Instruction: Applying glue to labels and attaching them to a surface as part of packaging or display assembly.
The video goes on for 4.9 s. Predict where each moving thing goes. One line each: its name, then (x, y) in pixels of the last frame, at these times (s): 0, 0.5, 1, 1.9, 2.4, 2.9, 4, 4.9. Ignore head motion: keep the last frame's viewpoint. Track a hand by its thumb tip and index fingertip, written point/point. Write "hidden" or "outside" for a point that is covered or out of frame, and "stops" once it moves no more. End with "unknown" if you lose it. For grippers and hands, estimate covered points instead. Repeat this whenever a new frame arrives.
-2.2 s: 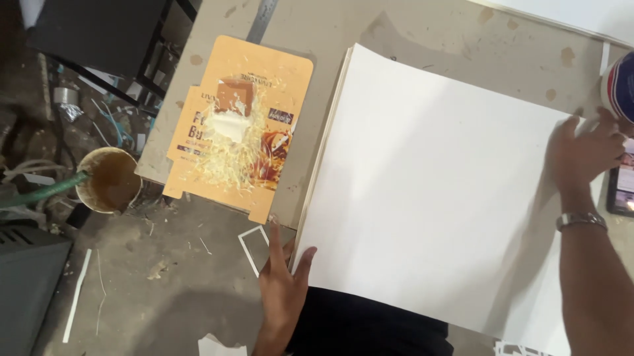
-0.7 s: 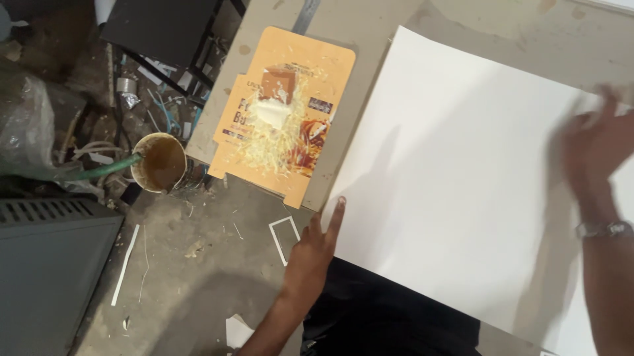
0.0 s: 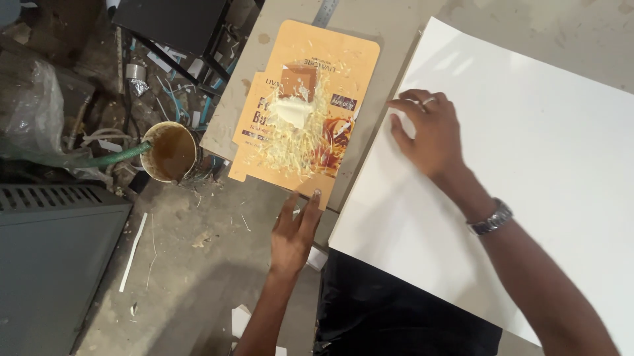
flattened yellow printed carton with glue: (305, 113) (308, 89) (318, 91) stops
large white paper sheet: (500, 188) (500, 188) (500, 188) (500, 188) (500, 188) (515, 173) (520, 194) (529, 196)
left hand: (317, 212)/(316, 190) (341, 186)/(338, 168) (291, 132)/(266, 108) (317, 138)/(307, 104) (318, 138)/(313, 117) (324, 173)/(320, 147) (355, 199)/(351, 172) (339, 251)/(345, 188)
right hand: (397, 118)/(394, 104) (381, 135)/(373, 118) (378, 143)/(364, 132) (372, 153)/(366, 143) (371, 154)/(365, 141) (419, 110)/(419, 93) (485, 97)/(519, 70) (489, 87)/(528, 64)

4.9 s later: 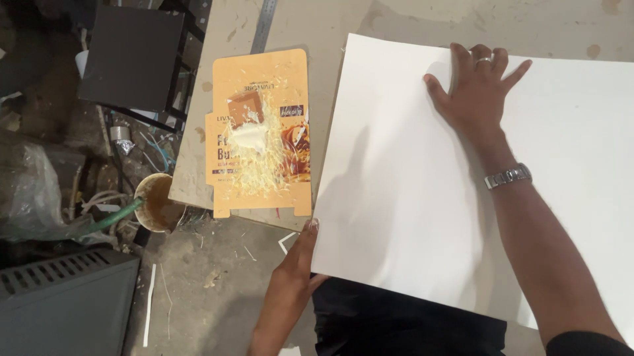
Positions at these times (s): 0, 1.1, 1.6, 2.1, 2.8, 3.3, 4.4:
large white paper sheet: (485, 183) (484, 167) stops
left hand: (327, 279)/(312, 221) (361, 75)/(362, 53) (353, 83)/(360, 64) (346, 75)/(362, 61) (337, 171)/(349, 161) (313, 253)/(332, 261) (280, 189)/(277, 173)
right hand: (428, 81)/(458, 49) (446, 86)/(463, 57) (446, 88)/(464, 59) (447, 90)/(464, 61) (455, 80)/(470, 51) (471, 80)/(490, 79) (470, 91)/(483, 69)

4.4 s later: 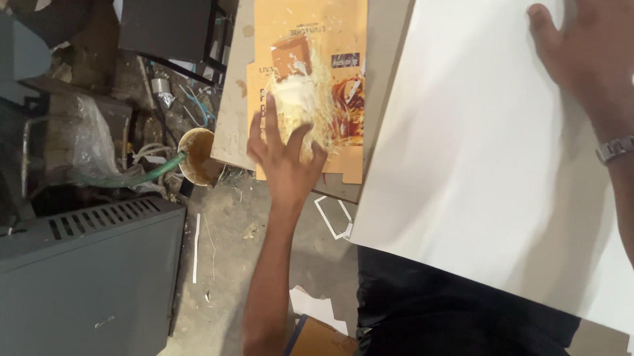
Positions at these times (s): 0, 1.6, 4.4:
left hand: (311, 146)/(309, 129) (383, 57)/(412, 51) (328, 267)/(340, 259)
right hand: (545, 30)/(567, 1) (531, 31)/outside unknown

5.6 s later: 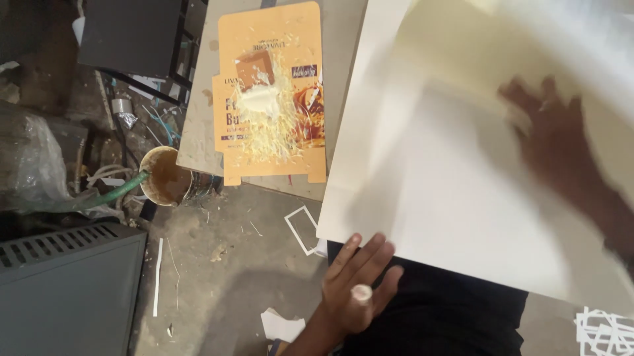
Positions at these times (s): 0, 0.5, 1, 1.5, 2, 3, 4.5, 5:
large white paper sheet: (530, 54) outside outside outside outside hidden hidden hidden
left hand: (398, 270)/(362, 269) (367, 228)/(368, 203) (361, 220)/(357, 201) (357, 223)/(353, 198) (355, 225)/(361, 195) (293, 137)/(277, 112) (362, 28)/(390, 6) (358, 29)/(385, 18)
right hand: (509, 125)/(503, 94) outside outside outside (454, 5)/outside (430, 70)/(439, 54) (430, 79)/(443, 53) (432, 80)/(445, 51)

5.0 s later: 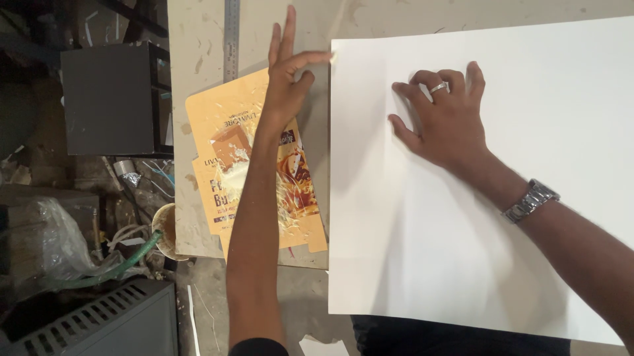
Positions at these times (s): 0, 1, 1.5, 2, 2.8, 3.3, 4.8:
left hand: (306, 75)/(330, 59) (305, 79)/(332, 64) (305, 133)/(333, 123) (309, 197)/(333, 189) (316, 300)/(340, 305) (311, 306)/(327, 305) (271, 249)/(273, 242)
right hand: (394, 119)/(400, 87) (394, 124)/(402, 95) (394, 118)/(404, 91) (408, 110)/(412, 87) (422, 107)/(427, 90) (420, 107)/(427, 97) (416, 111)/(422, 89)

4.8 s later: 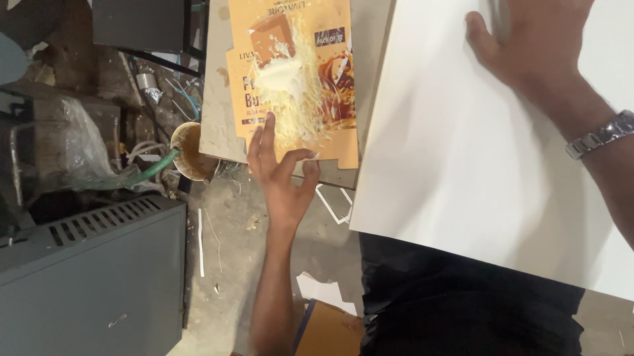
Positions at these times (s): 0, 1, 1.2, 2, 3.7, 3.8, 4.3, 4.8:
left hand: (302, 163)/(307, 154) outside outside (365, 53)/(396, 57) (341, 204)/(358, 199) (338, 202)/(358, 194) (386, 247)/(380, 213) (404, 242)/(423, 200)
right hand: (491, 32)/(506, 6) (472, 55)/(490, 29) (475, 55)/(492, 30) (482, 55)/(492, 27) (486, 37)/(498, 30) (485, 36)/(497, 24) (440, 39)/(453, 9) (466, 253)/(471, 181)

